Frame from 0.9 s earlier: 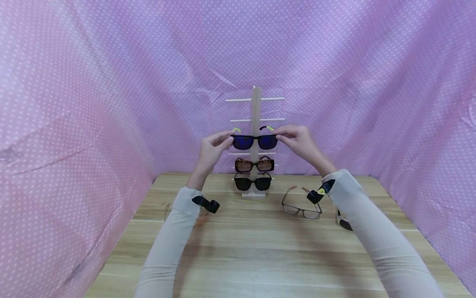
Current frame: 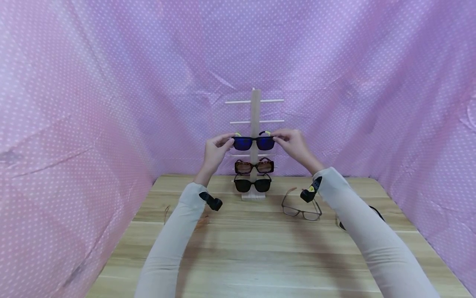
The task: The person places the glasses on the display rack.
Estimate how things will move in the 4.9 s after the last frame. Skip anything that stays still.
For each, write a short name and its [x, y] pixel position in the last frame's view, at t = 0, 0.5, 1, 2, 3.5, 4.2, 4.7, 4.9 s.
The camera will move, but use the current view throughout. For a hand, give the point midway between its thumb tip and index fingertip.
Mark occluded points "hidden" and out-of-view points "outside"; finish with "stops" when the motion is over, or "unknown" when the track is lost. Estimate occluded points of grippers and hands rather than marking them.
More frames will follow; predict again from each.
left hand: [232, 137] [232, 137] [232, 137] [232, 135] [230, 137] [231, 148] [250, 167] [258, 175]
right hand: [271, 136] [271, 136] [271, 136] [270, 135] [274, 136] [284, 142] [299, 161] [304, 169]

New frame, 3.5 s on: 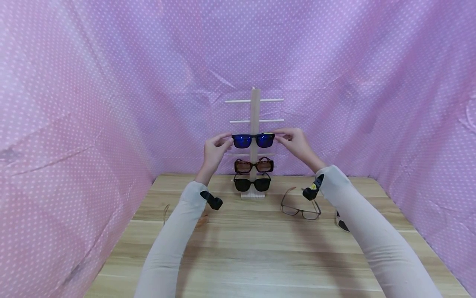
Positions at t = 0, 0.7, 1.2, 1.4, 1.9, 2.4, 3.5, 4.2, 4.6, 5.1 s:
thin-framed clear eyeglasses: [300, 211] [300, 211] [300, 211] [300, 211] [300, 211] [300, 211] [300, 211] [303, 203] [303, 196] [290, 189]
left hand: [230, 136] [231, 147] [249, 166] [257, 175] [271, 190] [279, 200] [285, 208] [285, 201] [283, 195] [268, 188]
right hand: [273, 135] [284, 141] [298, 160] [303, 169] [315, 192] [317, 206] [317, 216] [322, 206] [323, 196] [311, 187]

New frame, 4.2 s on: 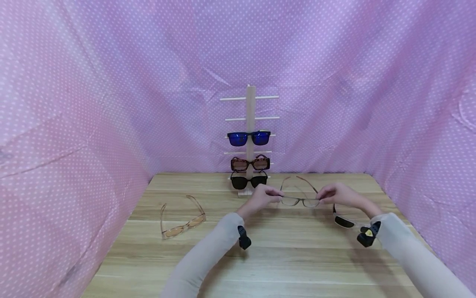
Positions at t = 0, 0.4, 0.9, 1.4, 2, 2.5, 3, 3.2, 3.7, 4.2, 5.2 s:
thin-framed clear eyeglasses: [300, 200] [300, 193] [286, 186] [269, 181] [259, 178] [260, 178] [262, 177] [263, 177] [263, 176] [258, 171] [251, 158]
left hand: [282, 199] [279, 192] [264, 186] [247, 185] [236, 181] [239, 180] [240, 178] [242, 177] [242, 175] [237, 168] [231, 154]
right hand: [319, 202] [319, 193] [308, 184] [290, 177] [279, 174] [278, 175] [279, 174] [281, 174] [281, 173] [275, 168] [267, 153]

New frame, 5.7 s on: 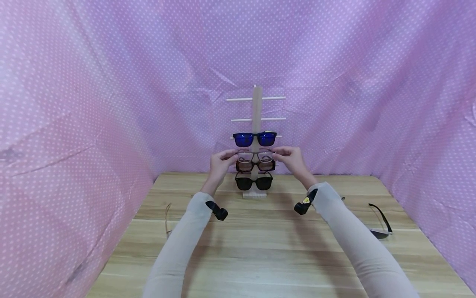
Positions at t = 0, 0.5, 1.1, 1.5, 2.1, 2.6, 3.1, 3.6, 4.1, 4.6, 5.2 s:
silver-framed sunglasses with black temples: [364, 230] [364, 230] [364, 230] [364, 230] [364, 230] [364, 230] [364, 230] [364, 230] [364, 228] [360, 228] [345, 225]
left hand: [235, 153] [235, 153] [235, 153] [234, 153] [250, 166] [282, 186] [302, 199] [315, 208] [324, 214] [330, 218] [329, 219]
right hand: [272, 153] [272, 151] [272, 152] [273, 152] [295, 164] [331, 179] [355, 193] [375, 209] [383, 223] [376, 228] [360, 224]

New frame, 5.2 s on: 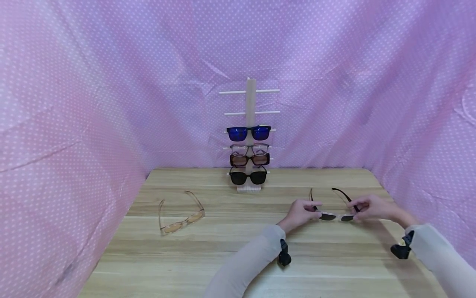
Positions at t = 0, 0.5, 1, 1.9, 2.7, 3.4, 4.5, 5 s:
silver-framed sunglasses with black temples: [338, 217] [326, 211] [316, 205] [310, 187] [311, 163] [286, 143] [252, 117] [250, 117]
left hand: [322, 211] [311, 207] [301, 204] [291, 187] [286, 161] [255, 141] [227, 111] [226, 112]
right hand: [352, 216] [342, 210] [333, 204] [330, 184] [334, 157] [313, 135] [273, 110] [270, 111]

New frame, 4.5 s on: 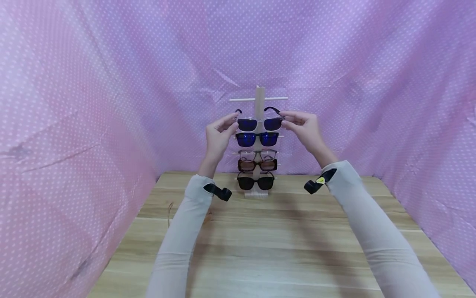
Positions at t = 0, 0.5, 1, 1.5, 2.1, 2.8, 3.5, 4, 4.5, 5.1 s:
translucent amber glasses: [192, 227] [192, 227] [192, 227] [192, 227] [192, 227] [192, 227] [192, 227] [193, 229] [195, 227] [203, 222]
left hand: [236, 118] [235, 118] [236, 120] [233, 123] [216, 142] [189, 185] [175, 227] [170, 236] [171, 236] [180, 232]
right hand: [281, 117] [279, 118] [281, 119] [282, 118] [272, 135] [233, 178] [216, 205] [209, 215] [210, 219] [218, 219]

